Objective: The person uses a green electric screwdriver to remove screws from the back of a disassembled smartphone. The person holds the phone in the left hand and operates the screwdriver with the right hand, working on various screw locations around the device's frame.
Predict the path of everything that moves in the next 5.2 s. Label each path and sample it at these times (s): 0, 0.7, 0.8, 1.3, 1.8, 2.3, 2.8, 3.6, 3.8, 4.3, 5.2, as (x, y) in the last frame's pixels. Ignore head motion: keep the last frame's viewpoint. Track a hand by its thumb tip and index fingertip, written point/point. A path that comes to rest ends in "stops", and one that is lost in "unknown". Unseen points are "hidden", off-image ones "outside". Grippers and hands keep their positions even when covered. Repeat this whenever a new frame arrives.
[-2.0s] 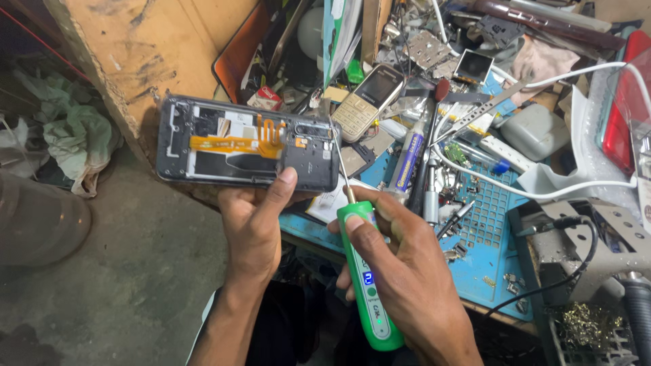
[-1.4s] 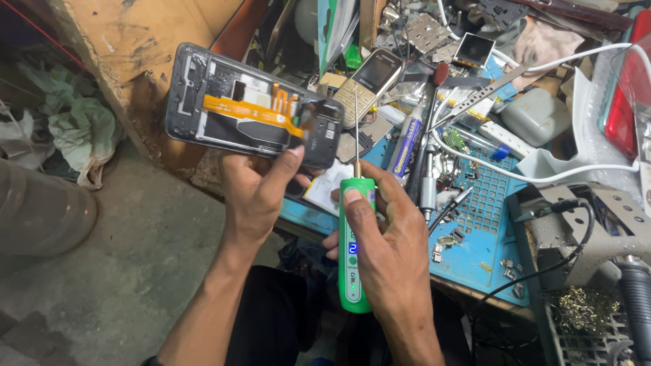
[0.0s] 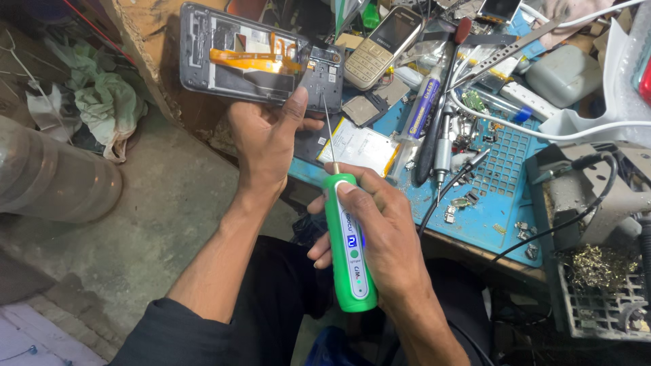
left hand: (303, 91)/(304, 84) (297, 89)/(302, 77) (283, 80)/(298, 75) (270, 74)/(289, 69) (269, 73)/(286, 68) (271, 76)/(287, 69) (268, 74)/(284, 68) (268, 74)/(287, 71) (270, 74)/(286, 71) (269, 74)/(288, 70) (274, 76)/(295, 75)
right hand: (346, 186)/(325, 172) (340, 189)/(323, 172) (339, 190)/(325, 172) (333, 190)/(324, 174) (329, 192)/(324, 172) (330, 190)/(324, 174) (334, 190)/(326, 176) (333, 191)/(325, 177) (331, 192)/(322, 178) (335, 191)/(325, 177) (336, 189)/(327, 174)

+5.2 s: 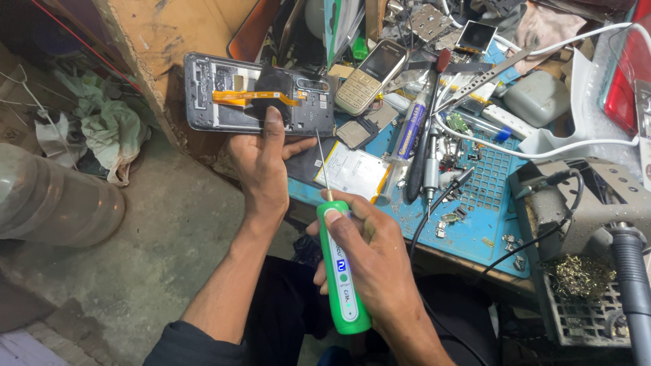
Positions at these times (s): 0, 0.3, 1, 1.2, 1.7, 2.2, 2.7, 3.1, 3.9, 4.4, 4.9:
disassembled black smartphone: (259, 97) (275, 102) (294, 131) (311, 148) (303, 191) (272, 115) (250, 90) (254, 93) stops
green electric screwdriver: (342, 266) (346, 253) (363, 241) (362, 246) (357, 248) (354, 247) (343, 264) (341, 276) (335, 287) (334, 291) (339, 287)
left hand: (272, 109)/(290, 107) (276, 118)/(304, 114) (300, 163)/(329, 156) (311, 184)/(341, 179) (245, 134)/(303, 143) (255, 125)/(255, 82) (254, 115)/(235, 72) (259, 122)/(238, 76) (261, 118)/(245, 78) (259, 113)/(246, 78) (252, 114)/(242, 79)
right hand: (331, 211)/(323, 196) (347, 201)/(339, 171) (394, 192)/(368, 148) (395, 199)/(362, 151) (370, 203)/(346, 164) (361, 198)/(350, 159) (330, 220)/(329, 190) (322, 228)/(318, 205) (309, 239)/(308, 224) (306, 243)/(306, 235) (310, 235)/(313, 224)

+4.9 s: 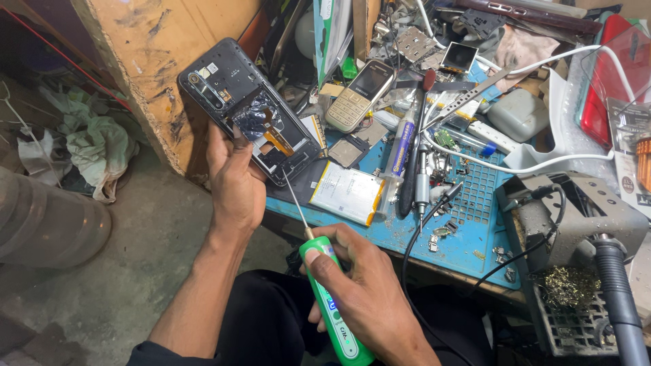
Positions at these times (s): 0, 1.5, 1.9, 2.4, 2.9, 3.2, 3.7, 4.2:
disassembled black smartphone: (249, 113) (247, 110) (240, 110) stops
green electric screwdriver: (334, 302) (339, 286) (345, 289) (348, 291) (343, 296) stops
left hand: (245, 131)/(235, 97) (281, 143)/(226, 99) (278, 142)/(213, 99) (276, 142)/(213, 99) (277, 141)/(215, 98) stops
right hand: (305, 252)/(306, 239) (325, 236)/(325, 211) (329, 238)/(324, 224) (329, 240)/(323, 229) (320, 245)/(317, 232) (318, 249)/(317, 231) (315, 246)/(327, 227) (320, 245)/(337, 226)

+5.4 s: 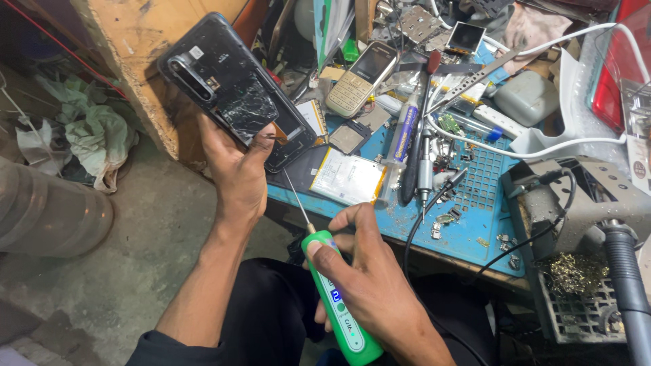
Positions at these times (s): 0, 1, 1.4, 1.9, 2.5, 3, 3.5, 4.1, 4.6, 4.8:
disassembled black smartphone: (237, 94) (237, 94) (238, 95) (238, 96) (238, 95) (238, 94) (238, 94) (258, 94) (270, 103) (283, 119)
green electric screwdriver: (339, 296) (347, 286) (346, 287) (346, 288) (348, 284) (350, 285) (352, 282) (343, 269) (344, 261) (351, 262)
left hand: (274, 129)/(225, 86) (276, 132)/(216, 83) (276, 130)/(215, 83) (275, 133)/(216, 83) (275, 132)/(217, 85) (277, 132)/(217, 83) (276, 132)/(217, 81) (287, 130)/(264, 98) (272, 115)/(278, 83) (258, 128)/(290, 99)
right hand: (312, 247)/(333, 226) (324, 233)/(348, 217) (323, 233)/(347, 217) (325, 234)/(347, 219) (331, 227)/(353, 215) (334, 229)/(352, 219) (337, 224)/(354, 214) (336, 218)/(355, 197) (337, 219)/(352, 191) (346, 221)/(349, 182)

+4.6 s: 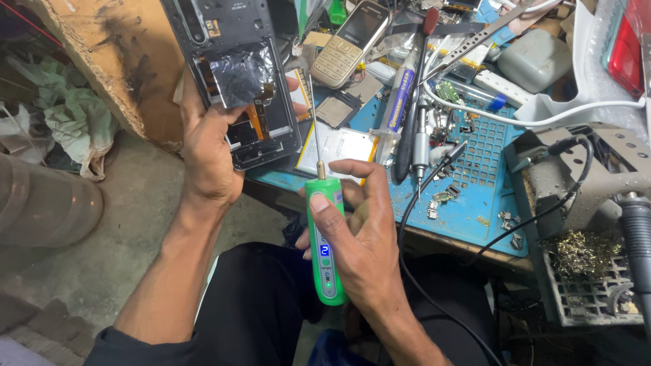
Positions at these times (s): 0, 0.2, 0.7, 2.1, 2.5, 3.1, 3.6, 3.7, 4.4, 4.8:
disassembled black smartphone: (237, 73) (249, 89) (277, 180) (262, 139) (265, 132) stops
green electric screwdriver: (327, 242) (333, 243) (332, 242) (335, 246) (310, 269) stops
left hand: (240, 86)/(245, 51) (219, 100)/(257, 67) (252, 183)/(276, 161) (257, 144)/(259, 83) (258, 137)/(251, 64) (264, 136)/(246, 59) stops
right hand: (316, 198)/(335, 168) (324, 199)/(331, 158) (309, 206)/(317, 172) (331, 201)/(328, 160) (293, 220)/(282, 197) stops

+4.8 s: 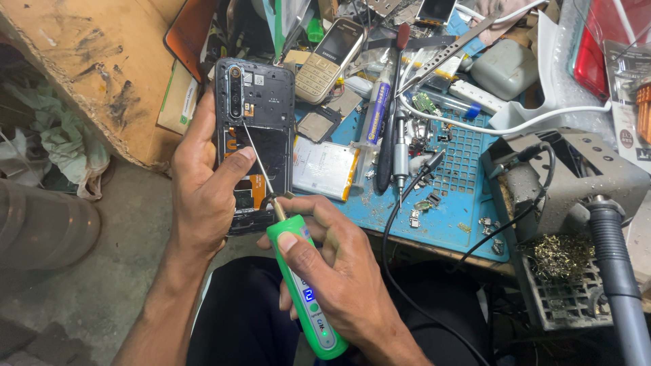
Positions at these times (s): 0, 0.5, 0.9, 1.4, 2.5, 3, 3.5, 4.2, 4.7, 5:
disassembled black smartphone: (254, 145) (256, 146) (254, 146) (254, 147) (253, 147) (256, 148) (245, 134) (279, 140) (265, 103) (267, 102)
green electric screwdriver: (306, 287) (304, 289) (304, 288) (307, 287) (307, 287) (306, 287) (306, 287) (348, 254) (319, 269) (317, 273)
left hand: (252, 153)/(230, 75) (254, 154)/(236, 79) (254, 153)/(233, 79) (253, 154)/(232, 79) (253, 154)/(234, 81) (256, 152)/(236, 82) (232, 139)/(214, 85) (231, 138)/(227, 108) (239, 128)/(206, 101) (245, 130)/(210, 107)
right hand: (285, 238)/(277, 209) (282, 241)/(274, 209) (282, 239)/(276, 208) (282, 243)/(277, 205) (283, 246)/(280, 207) (284, 245)/(280, 205) (287, 240)/(297, 185) (359, 202)/(365, 155) (300, 229)/(308, 178) (294, 233)/(292, 190)

